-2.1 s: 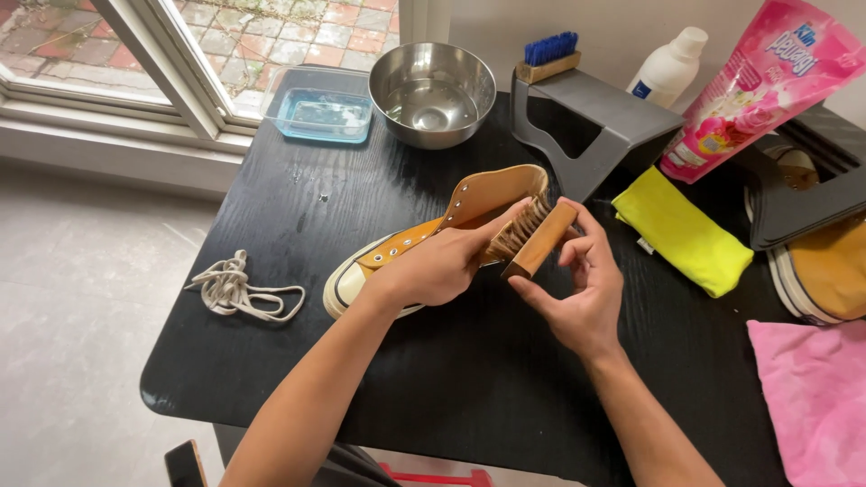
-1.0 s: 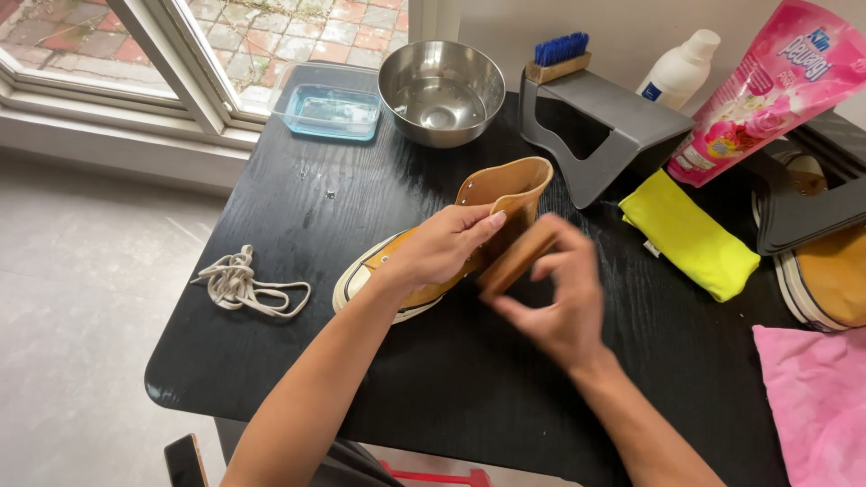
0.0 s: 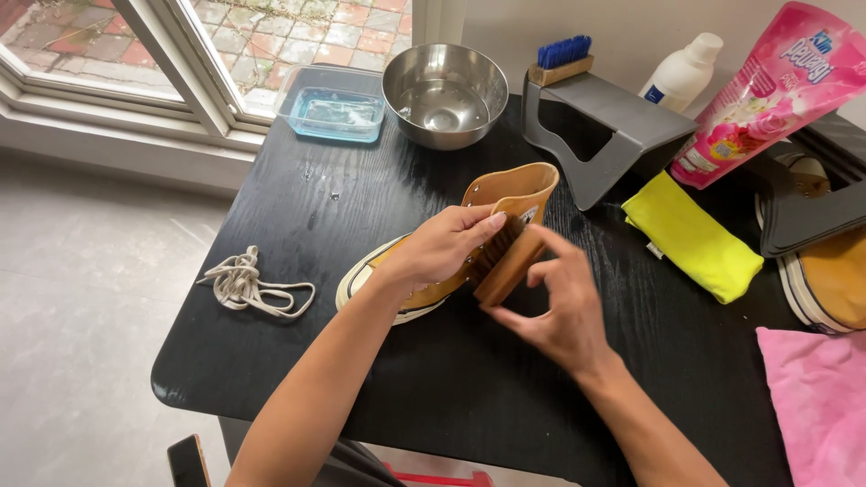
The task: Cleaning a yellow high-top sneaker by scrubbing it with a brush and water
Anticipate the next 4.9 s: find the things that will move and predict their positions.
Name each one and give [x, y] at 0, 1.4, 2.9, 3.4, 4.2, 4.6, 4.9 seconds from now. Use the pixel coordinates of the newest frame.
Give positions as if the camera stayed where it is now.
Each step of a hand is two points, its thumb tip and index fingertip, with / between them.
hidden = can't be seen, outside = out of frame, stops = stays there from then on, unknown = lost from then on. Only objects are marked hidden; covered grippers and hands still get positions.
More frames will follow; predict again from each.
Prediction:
wooden brush with brown bristles: [506, 262] [518, 260] [564, 242] [569, 237] [570, 235] [562, 241] [558, 241]
left hand: [503, 217]/[523, 214] [498, 215]/[514, 207] [509, 238]/[534, 230] [483, 278]/[535, 220] [490, 249]/[540, 212] [480, 243]/[525, 224] [486, 239]/[531, 219]
right hand: [486, 308]/[532, 291] [494, 301]/[550, 281] [534, 282]/[599, 276] [545, 273]/[606, 269] [545, 264]/[595, 260] [540, 270]/[584, 261] [537, 276]/[580, 265]

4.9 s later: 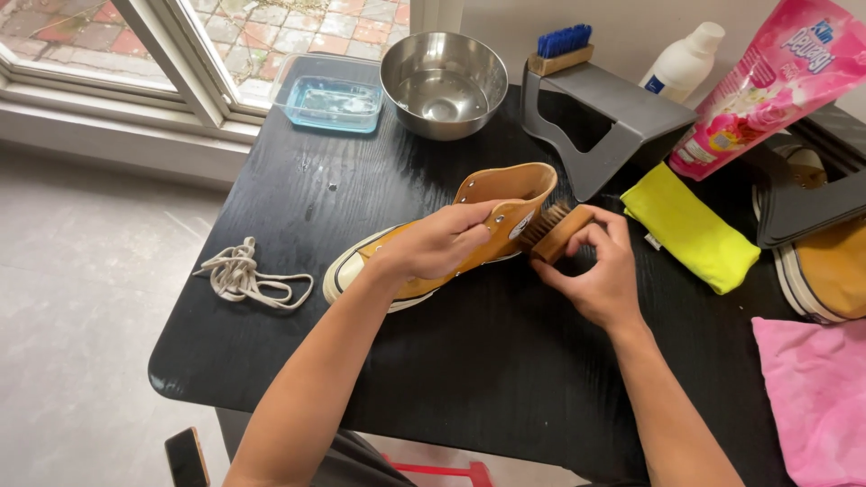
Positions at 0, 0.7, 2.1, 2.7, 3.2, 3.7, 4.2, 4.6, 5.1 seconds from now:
wooden brush with brown bristles: [556, 233] [558, 233] [515, 252] [463, 290] [461, 292] [500, 270] [546, 243] [544, 241] [523, 250]
left hand: [484, 230]/[529, 210] [487, 236]/[527, 208] [504, 209]/[527, 175] [505, 198]/[524, 166] [506, 195]/[527, 161] [499, 218]/[530, 190] [500, 222]/[531, 198] [498, 222]/[527, 195] [492, 206]/[518, 180]
right hand: [535, 268]/[578, 257] [530, 264]/[575, 256] [492, 287]/[537, 269] [442, 335]/[488, 305] [441, 332]/[487, 307] [480, 312]/[532, 292] [521, 278]/[577, 266] [521, 279]/[568, 260] [496, 287]/[545, 267]

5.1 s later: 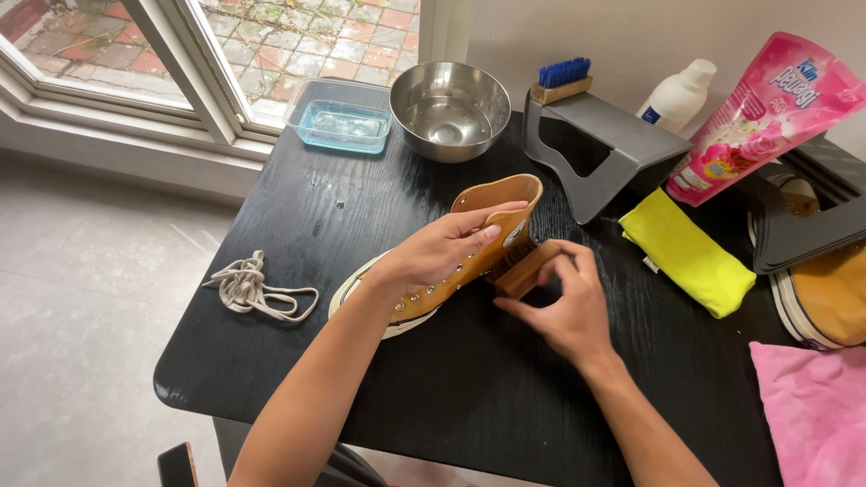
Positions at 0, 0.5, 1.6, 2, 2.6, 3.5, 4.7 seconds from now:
wooden brush with brown bristles: [525, 268] [533, 264] [569, 249] [584, 238] [572, 245] [576, 262] [601, 249]
left hand: [496, 224]/[522, 200] [498, 223]/[525, 200] [505, 266]/[541, 224] [532, 278]/[544, 225] [510, 234]/[533, 231] [491, 239]/[508, 242] [483, 234]/[498, 241]
right hand: [498, 304]/[547, 285] [507, 302]/[563, 282] [534, 288]/[606, 282] [552, 270]/[612, 268] [550, 274]/[593, 262] [562, 300]/[602, 274] [576, 276]/[624, 269]

